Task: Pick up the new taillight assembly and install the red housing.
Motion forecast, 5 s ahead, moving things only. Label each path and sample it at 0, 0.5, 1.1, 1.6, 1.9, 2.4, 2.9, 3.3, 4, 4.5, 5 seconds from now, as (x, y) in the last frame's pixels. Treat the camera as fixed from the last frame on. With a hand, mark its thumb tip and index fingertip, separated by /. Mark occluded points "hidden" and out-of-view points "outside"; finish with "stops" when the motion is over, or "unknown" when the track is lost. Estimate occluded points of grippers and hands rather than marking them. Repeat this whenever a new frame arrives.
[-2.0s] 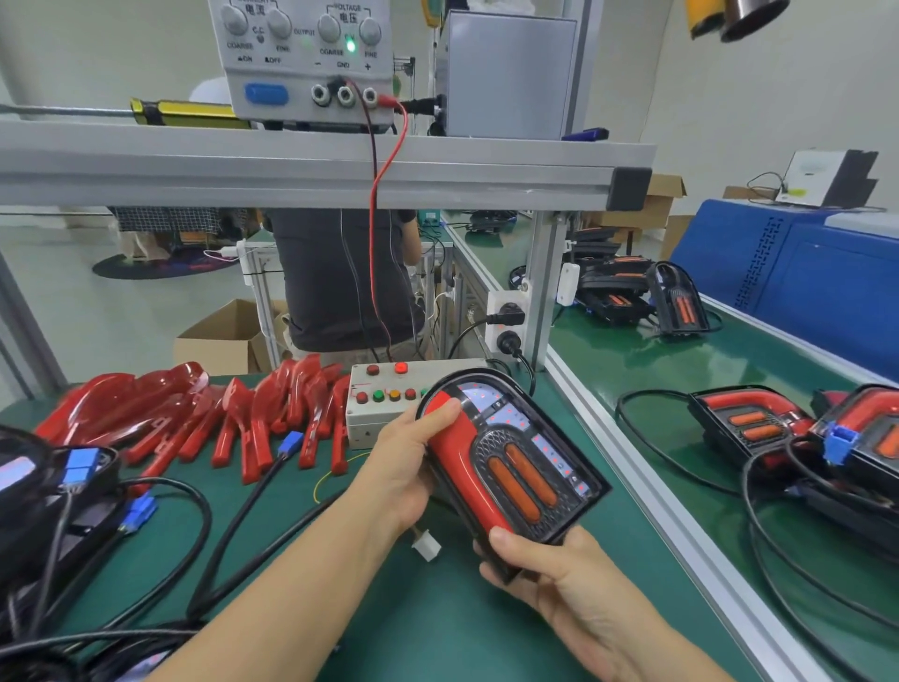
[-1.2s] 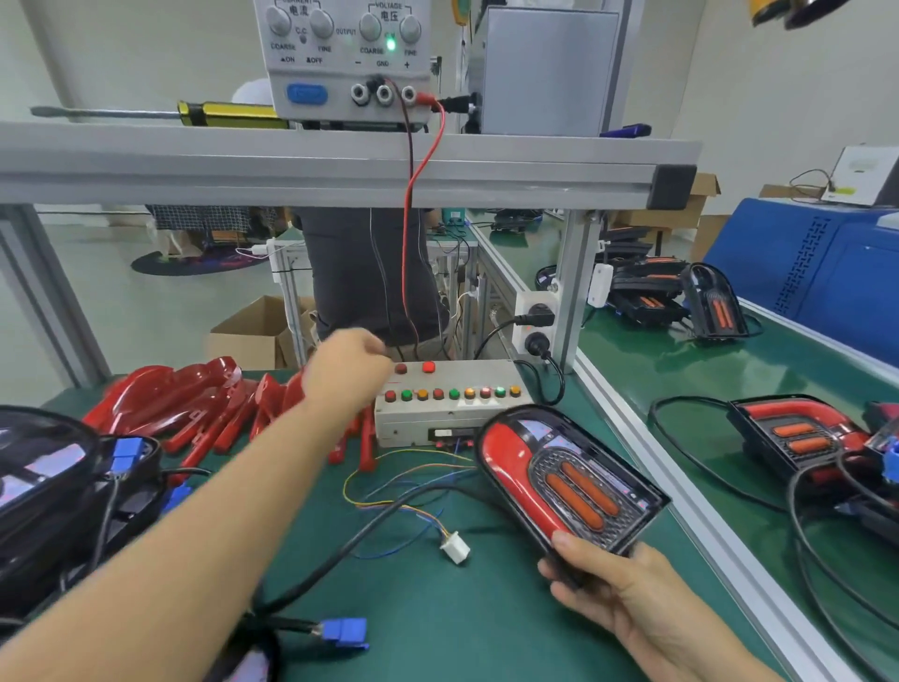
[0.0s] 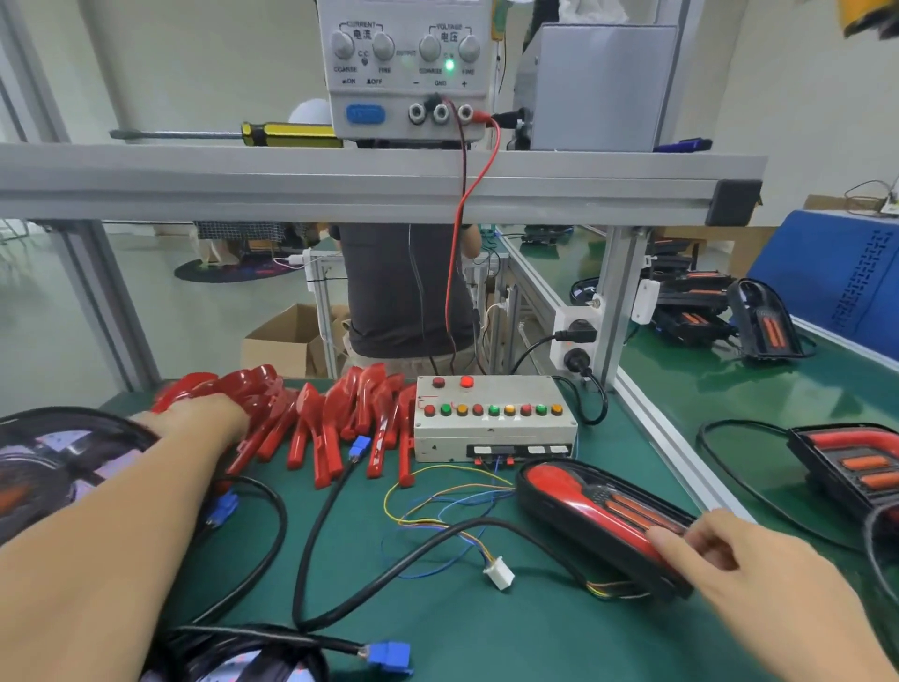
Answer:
black taillight assembly with cable: (607, 523) (599, 518) (593, 521) (602, 525) (600, 521) (627, 526) (617, 535) (611, 535) (609, 538) (637, 515) (685, 489)
curved red housing piece: hidden (187, 394) (348, 368) (584, 400) (609, 435) (641, 469) (646, 478) (643, 485) (641, 491) (682, 495) (743, 472)
left hand: (230, 420)/(210, 421) (227, 420)/(192, 390) (350, 357)/(351, 359) (585, 424)/(591, 415) (529, 475)/(527, 489) (531, 480)/(550, 462) (585, 409)/(591, 436) (599, 434)/(597, 434) (596, 430)/(585, 434) (574, 492)/(570, 462) (621, 471)/(654, 438)
right hand: (646, 523)/(688, 569) (616, 544)/(647, 564) (605, 520)/(610, 511) (609, 471)/(595, 441) (651, 470)/(636, 467) (683, 500)/(653, 467) (676, 526)/(653, 473) (664, 551)/(657, 505) (655, 554)/(638, 539) (684, 555)/(651, 551) (780, 489)/(646, 439)

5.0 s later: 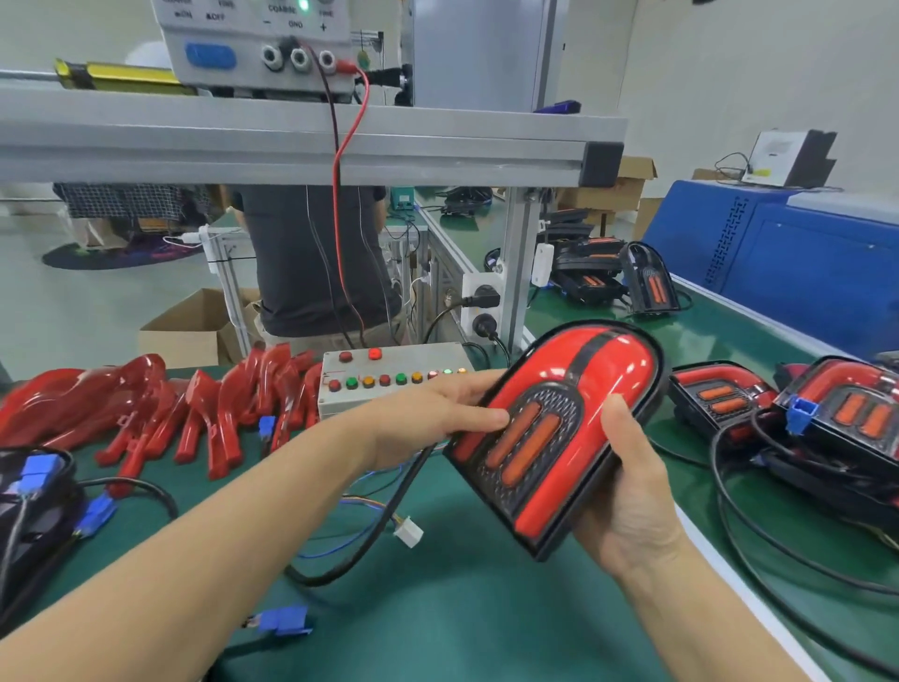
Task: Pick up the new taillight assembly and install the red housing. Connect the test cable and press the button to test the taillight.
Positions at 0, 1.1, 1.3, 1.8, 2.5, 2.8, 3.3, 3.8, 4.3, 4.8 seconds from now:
black taillight assembly with cable: (555, 429) (551, 474) (551, 478) (598, 495) (598, 495) (598, 495) (598, 495) (598, 495) (598, 495) (551, 485)
curved red housing piece: (604, 408) (584, 455) (579, 461) (571, 455) (554, 443) hidden hidden hidden hidden (570, 456)
test cable with white connector: (407, 532) (407, 532) (407, 532) (407, 532) (407, 532) (435, 517) (435, 446) (428, 452) (427, 464) (385, 446)
left hand: (510, 421)/(540, 388) (253, 454)/(250, 451) (253, 441)/(250, 450) (428, 361)/(445, 347) (389, 454)/(414, 464) (417, 510)/(432, 515) (423, 451)/(432, 460) (414, 459)/(420, 471) (417, 469)/(422, 481) (377, 447)/(387, 449)
right hand: (613, 415)/(523, 387) (556, 416)/(546, 454) (553, 427)/(550, 462) (501, 403)/(501, 363) (542, 385)/(527, 351) (479, 461)/(466, 447) (485, 464)/(485, 473) (477, 472)/(472, 477) (460, 477)/(445, 462) (570, 473)/(606, 476)

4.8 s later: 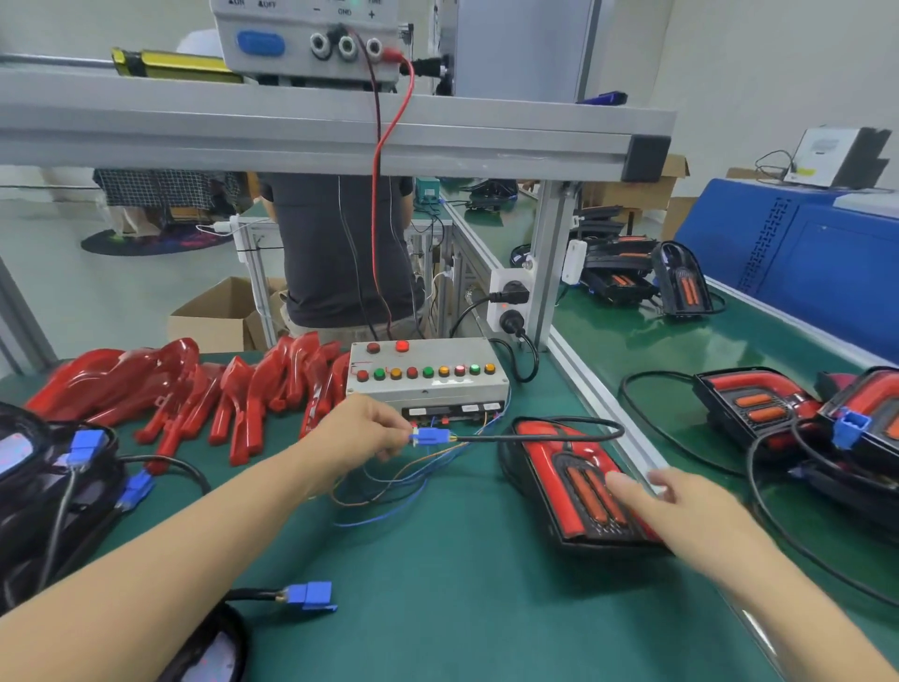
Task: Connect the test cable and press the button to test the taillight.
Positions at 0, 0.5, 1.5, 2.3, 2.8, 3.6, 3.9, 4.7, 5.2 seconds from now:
black taillight assembly with cable: (582, 485) (546, 462) (537, 439) (535, 435) (547, 440) (554, 446) stops
curved red housing piece: (601, 457) (579, 432) (571, 419) (573, 412) (587, 417) (593, 422) (599, 424) (595, 416) (601, 421)
test cable with white connector: (416, 437) (464, 478) (487, 536) stops
left hand: (405, 439)/(415, 440) (450, 488)/(475, 472) (381, 394)/(396, 377) (346, 397)/(366, 356) (353, 393)/(368, 358) (494, 406)/(469, 356) (494, 407)/(471, 357) (454, 414)/(471, 359) (449, 415)/(470, 358)
right hand: (601, 474)/(636, 479) (570, 468)/(551, 474) (556, 477)/(542, 447) (594, 442)/(549, 440) (605, 447)/(557, 447) (616, 454)/(569, 456) (617, 456)/(572, 457) stops

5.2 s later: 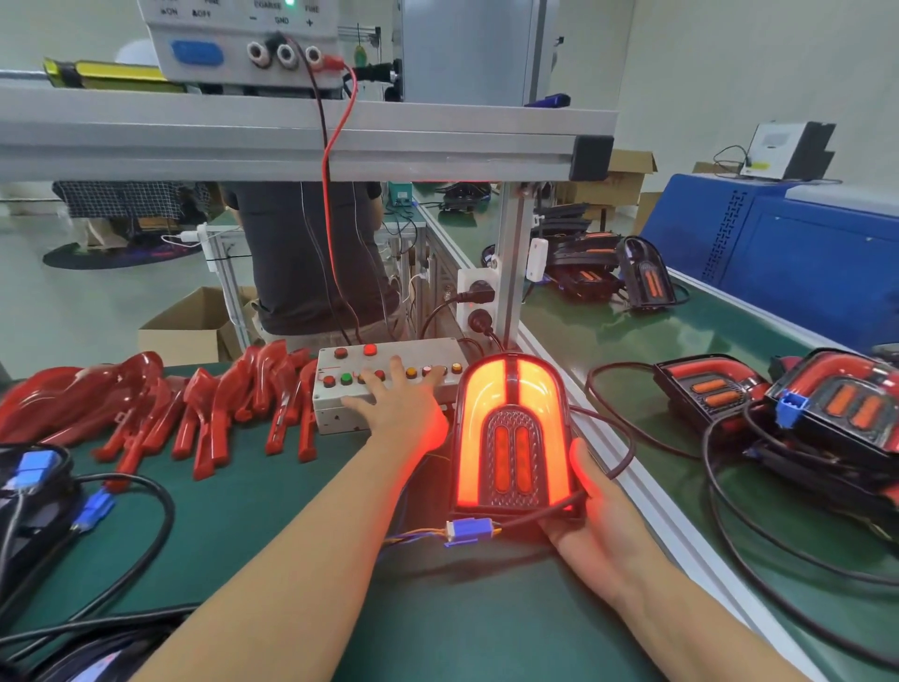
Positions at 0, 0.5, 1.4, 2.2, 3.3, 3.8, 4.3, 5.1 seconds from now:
black taillight assembly with cable: (511, 439) (514, 443) (513, 444) (518, 464) (495, 455) (495, 455) (503, 462) hidden
curved red housing piece: (549, 413) (556, 419) (553, 421) (549, 442) (526, 446) (526, 446) (541, 425) hidden
test cable with white connector: (451, 532) (451, 532) (451, 532) (457, 521) (424, 459) (434, 525) stops
left hand: (418, 416)/(437, 359) (432, 404)/(437, 350) (408, 394)/(443, 356) (466, 531)/(447, 523) (419, 469)/(420, 460) (432, 459)/(405, 483) (452, 492)/(467, 485) unknown
right hand: (572, 443)/(537, 445) (572, 446)/(534, 448) (571, 446)/(533, 445) (555, 434)/(526, 460) (436, 471)/(458, 488) (534, 444)/(529, 420) (521, 467)/(521, 450) unknown

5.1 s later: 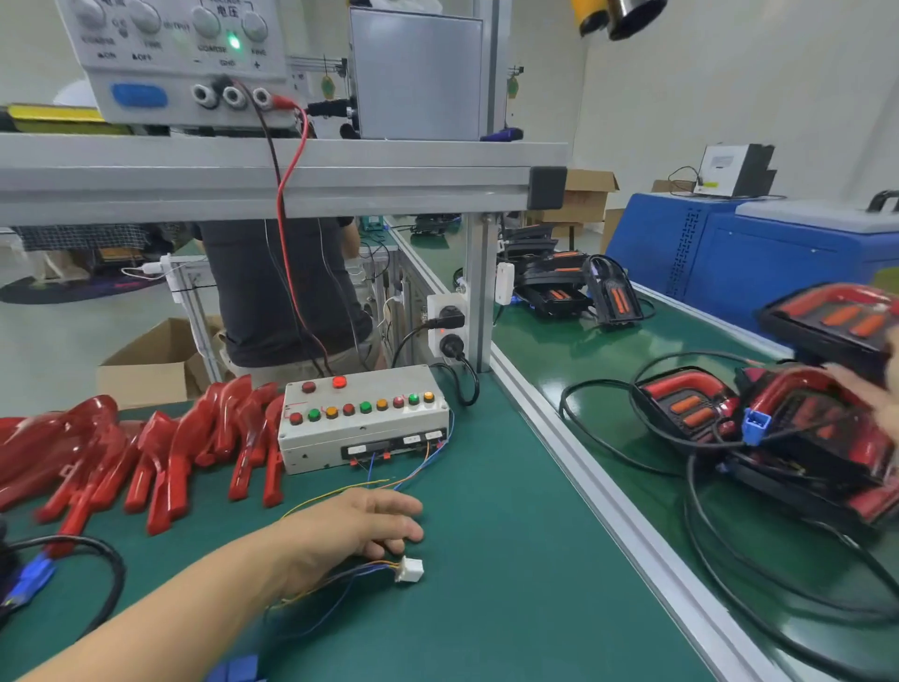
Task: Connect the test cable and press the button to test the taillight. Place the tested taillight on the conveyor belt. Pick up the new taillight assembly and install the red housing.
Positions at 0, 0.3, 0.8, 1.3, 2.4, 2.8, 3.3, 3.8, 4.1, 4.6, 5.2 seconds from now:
black taillight assembly with cable: hidden hidden (765, 352) (807, 285) (837, 376) (853, 385) hidden hidden hidden hidden hidden
curved red housing piece: hidden hidden (817, 336) (842, 267) (869, 353) outside hidden hidden hidden hidden hidden
test cable with white connector: (410, 570) (410, 570) (410, 570) (410, 570) (410, 570) (410, 570) (387, 565) (386, 564) (378, 563) (403, 572) (403, 572)
black taillight assembly with cable: outside outside outside outside outside outside outside outside outside outside (345, 476)

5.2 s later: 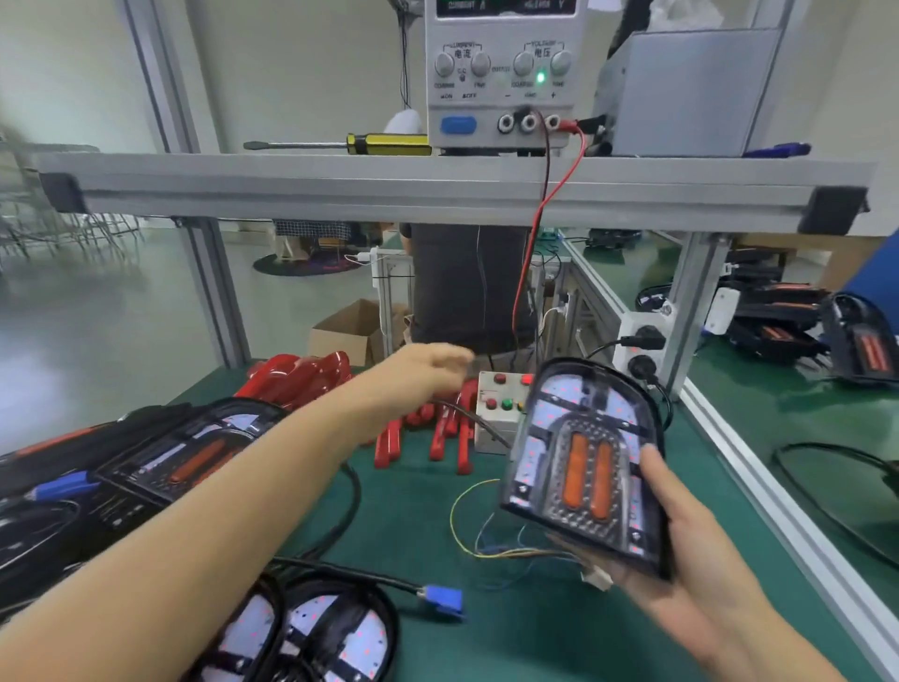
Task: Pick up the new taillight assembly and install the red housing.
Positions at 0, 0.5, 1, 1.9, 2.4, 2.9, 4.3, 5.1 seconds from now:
black taillight assembly with cable: (590, 464) (684, 509) (669, 547) (658, 556) (678, 551) (646, 545) (681, 503) (699, 534)
curved red housing piece: hidden (373, 406) (382, 431) (499, 404) (673, 415) (688, 481) (629, 499) (635, 515)
left hand: (462, 383)/(479, 356) (365, 539)/(356, 504) (392, 403)/(384, 402) (507, 429)/(521, 431) (592, 427)/(602, 439) (607, 474)/(624, 479) (618, 427)/(603, 405) (640, 459)/(637, 441)
right hand: (635, 450)/(581, 449) (728, 491)/(676, 490) (696, 528)/(693, 566) (607, 487)/(599, 472) (657, 472)/(656, 449) (686, 520)/(670, 486) (670, 573)/(637, 547) (635, 610)/(637, 585)

